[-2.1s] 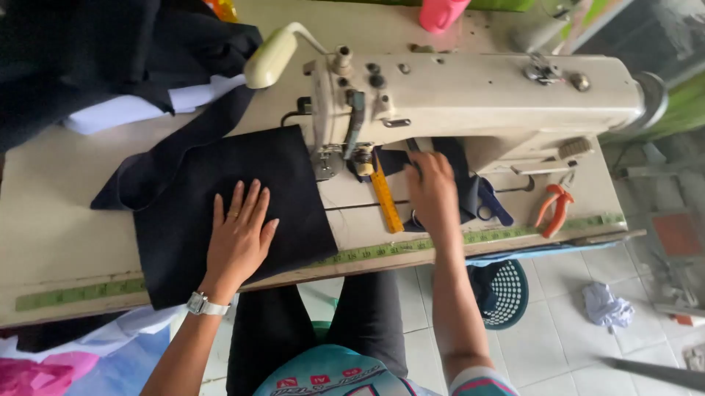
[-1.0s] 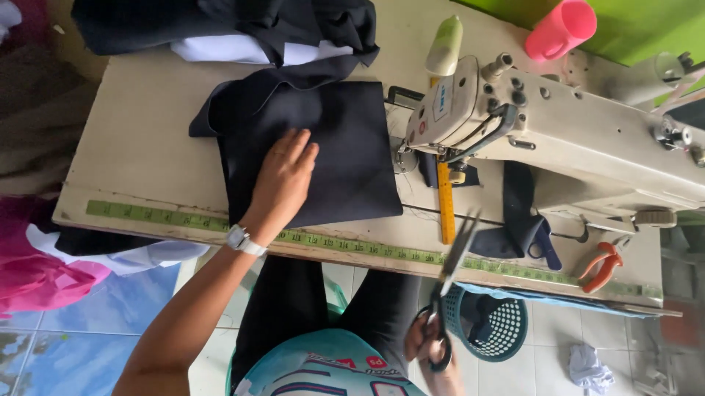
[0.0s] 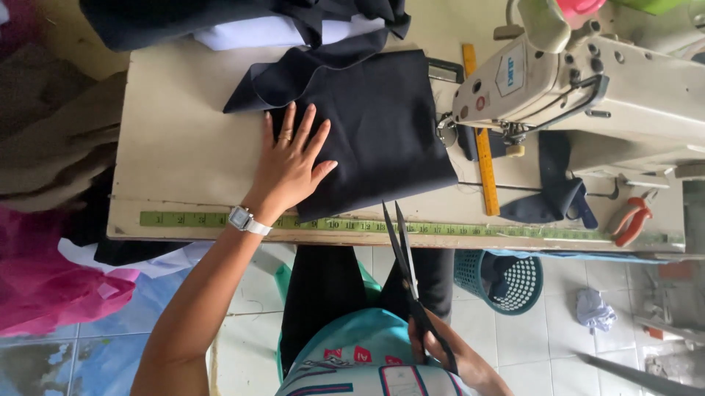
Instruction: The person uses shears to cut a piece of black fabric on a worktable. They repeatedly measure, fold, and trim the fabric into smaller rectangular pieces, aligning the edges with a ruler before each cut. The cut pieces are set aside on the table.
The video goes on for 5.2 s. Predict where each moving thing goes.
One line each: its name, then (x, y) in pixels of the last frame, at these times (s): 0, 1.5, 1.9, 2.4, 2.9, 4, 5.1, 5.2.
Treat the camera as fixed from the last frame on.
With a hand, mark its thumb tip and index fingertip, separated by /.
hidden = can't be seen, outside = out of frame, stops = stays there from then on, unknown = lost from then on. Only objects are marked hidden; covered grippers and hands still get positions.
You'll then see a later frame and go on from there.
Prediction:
black-handled shears: (411, 288) (369, 265) (369, 255) (371, 260) (363, 240) (354, 218) (349, 203) (350, 209)
large folded black fabric: (372, 132) (381, 119) stops
left hand: (336, 163)/(329, 123) (321, 151)/(313, 111) (322, 150)/(314, 111) (321, 148)/(321, 115) (328, 152)/(319, 113) (321, 151)/(314, 115) stops
right hand: (427, 334)/(411, 341) (366, 305)/(378, 320) (368, 295)/(376, 311) (375, 299)/(387, 325) (360, 272)/(371, 297) (353, 258)/(359, 277) (356, 241)/(354, 256) (361, 247)/(358, 262)

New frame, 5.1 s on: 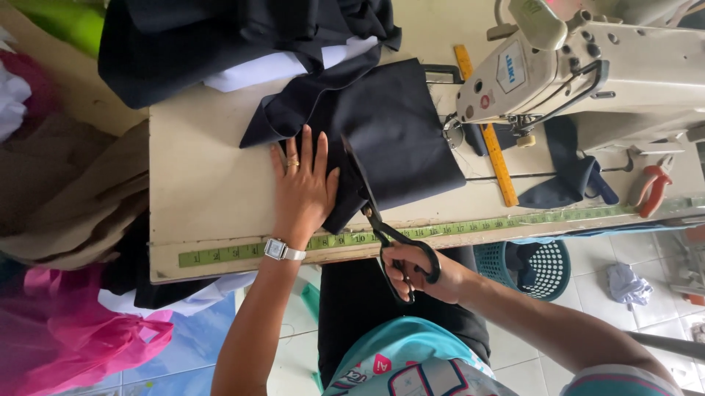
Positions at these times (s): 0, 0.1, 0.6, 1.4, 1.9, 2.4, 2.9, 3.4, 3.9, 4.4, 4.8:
black-handled shears: (373, 217) (375, 222) (384, 225) (372, 208) (373, 208) (364, 186) (364, 184) (357, 165) (352, 154) (363, 180) (395, 221)
notched black fabric piece: (281, 113) (281, 113) (281, 113) (281, 113) (281, 113) (281, 113) (281, 113) (281, 113) (281, 113) (304, 158) (261, 161)
left hand: (339, 170)/(324, 136) (338, 170)/(324, 137) (333, 165)/(323, 141) (334, 166)/(324, 141) (333, 166)/(323, 141) (333, 168)/(323, 141) (333, 168)/(324, 142) (333, 168)/(324, 141) (334, 168)/(324, 142) (340, 206)/(333, 176) (295, 200)/(277, 175)
right hand: (387, 252)/(387, 266) (392, 257)/(392, 272) (394, 259)/(395, 275) (379, 239)/(380, 255) (379, 238)/(384, 250) (369, 218)/(372, 229) (371, 219)/(379, 226) (366, 199)/(372, 208) (361, 186)/(367, 194) (372, 210)/(383, 222) (404, 254)/(419, 282)

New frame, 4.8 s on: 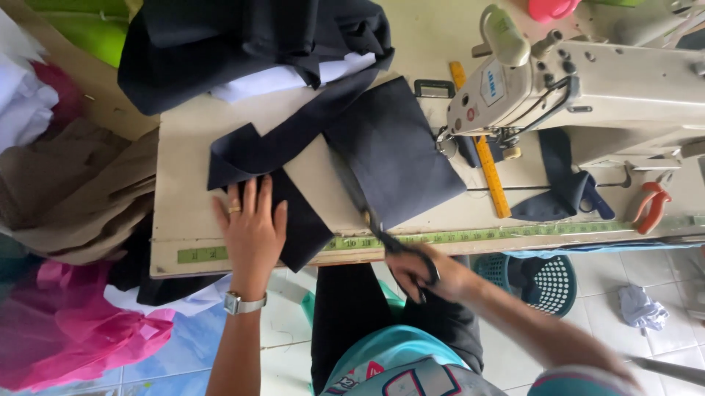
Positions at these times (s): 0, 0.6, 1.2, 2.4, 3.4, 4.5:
black-handled shears: (373, 224) (548, 196) (537, 173) (540, 180) stops
large folded black fabric: (394, 152) (394, 152) (402, 160) (402, 170) outside hidden
notched black fabric piece: (259, 167) (267, 174) (267, 174) (267, 174) (267, 174) (314, 199)
left hand: (286, 204)/(270, 180) (392, 209)/(390, 189) (410, 229)/(406, 227) (382, 136)/(366, 132) outside (394, 222)/(393, 224)
right hand: (386, 258)/(399, 286) (539, 224)/(556, 240) (557, 211)/(568, 196) (423, 209)/(416, 187) (453, 198)/(441, 202) (407, 230)/(418, 193)

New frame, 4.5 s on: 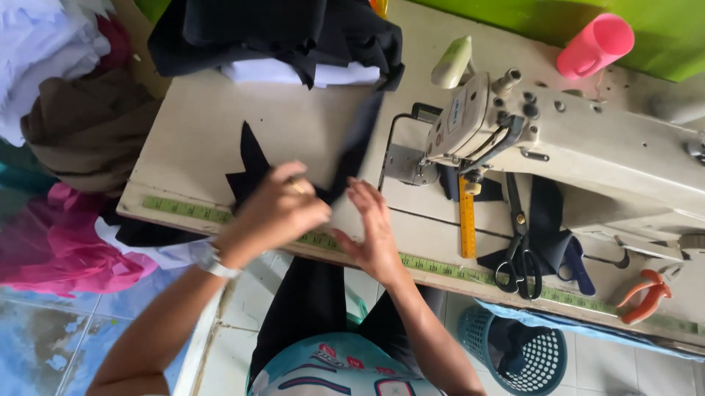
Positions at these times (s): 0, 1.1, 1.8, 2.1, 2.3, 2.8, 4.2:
notched black fabric piece: (264, 176) (285, 185) (259, 195) (256, 195) (240, 190) (236, 194) (322, 190)
left hand: (327, 216)/(323, 216) (169, 122)/(153, 120) (150, 168)/(126, 144) (148, 172)/(127, 144) (117, 162)/(97, 133) (326, 195)/(327, 164) (282, 143)/(274, 132)
right hand: (334, 226)/(347, 190) (401, 228)/(408, 225) (373, 243)/(383, 227) (371, 243)/(370, 233) (367, 238)/(367, 231) (368, 236)/(369, 232) (454, 302)/(454, 297)

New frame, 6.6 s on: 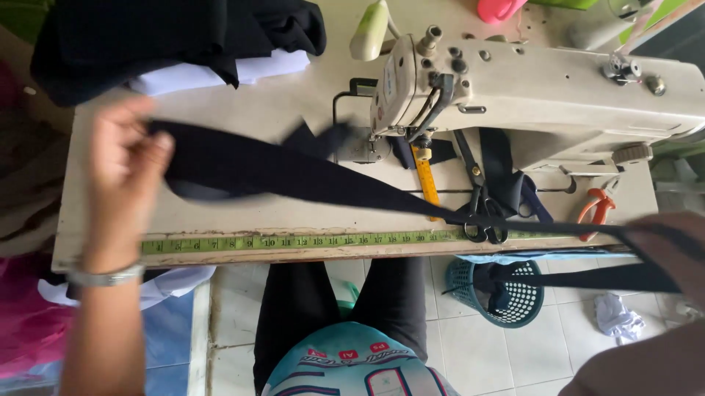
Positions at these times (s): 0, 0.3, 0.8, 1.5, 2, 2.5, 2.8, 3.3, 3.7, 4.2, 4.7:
black-handled shears: (478, 181) (478, 181) (478, 181) (478, 181) (486, 186) (465, 216) (430, 290) (301, 282) (266, 255) (259, 248) (263, 248)
notched black fabric piece: (270, 171) (308, 211) (297, 205) (286, 208) (286, 208) (277, 200) (274, 204) (245, 211) (235, 210) (229, 204) (228, 208)
left hand: (168, 139)/(150, 108) (222, 185)/(218, 165) (207, 185)/(202, 170) (228, 194)/(239, 183) (230, 192)/(240, 181) (230, 191)/(237, 179) (236, 194)/(238, 178) (234, 199)/(234, 174) (231, 200)/(229, 174) stops
right hand: (616, 228)/(605, 224) (520, 202)/(521, 197) (465, 133)/(480, 150) (495, 224)/(495, 211) (495, 231)/(499, 217) (501, 272)/(484, 259) (435, 329)/(424, 326) (322, 317)/(324, 332) (278, 295)/(285, 318) (269, 289)/(278, 305) (272, 289)/(280, 302)

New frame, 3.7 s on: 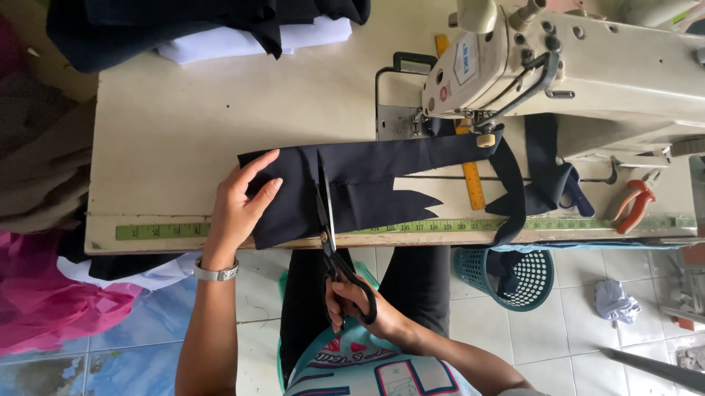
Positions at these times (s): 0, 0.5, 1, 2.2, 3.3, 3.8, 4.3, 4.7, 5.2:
black-handled shears: (328, 244) (319, 237) (322, 237) (512, 263) (560, 256) (558, 231) (541, 167) (541, 163) (545, 171)
notched black fabric piece: (308, 198) (300, 191) (300, 195) (430, 205) (430, 205) (430, 205) (390, 211) (363, 202) (332, 192)
long narrow black fabric strip: hidden hidden hidden (495, 148) (488, 214) hidden hidden hidden hidden
left hand: (277, 182)/(275, 153) (275, 182)/(273, 155) (274, 182)/(272, 155) (472, 163)/(463, 158) (464, 191)/(477, 186) unknown
right hand: (331, 284)/(336, 307) (319, 277)/(328, 293) (322, 277)/(329, 291) (491, 291)/(497, 303) (531, 288)/(535, 304) (539, 262)/(548, 267) (528, 206)/(556, 197) (535, 202)/(542, 194) (422, 186)/(430, 185)

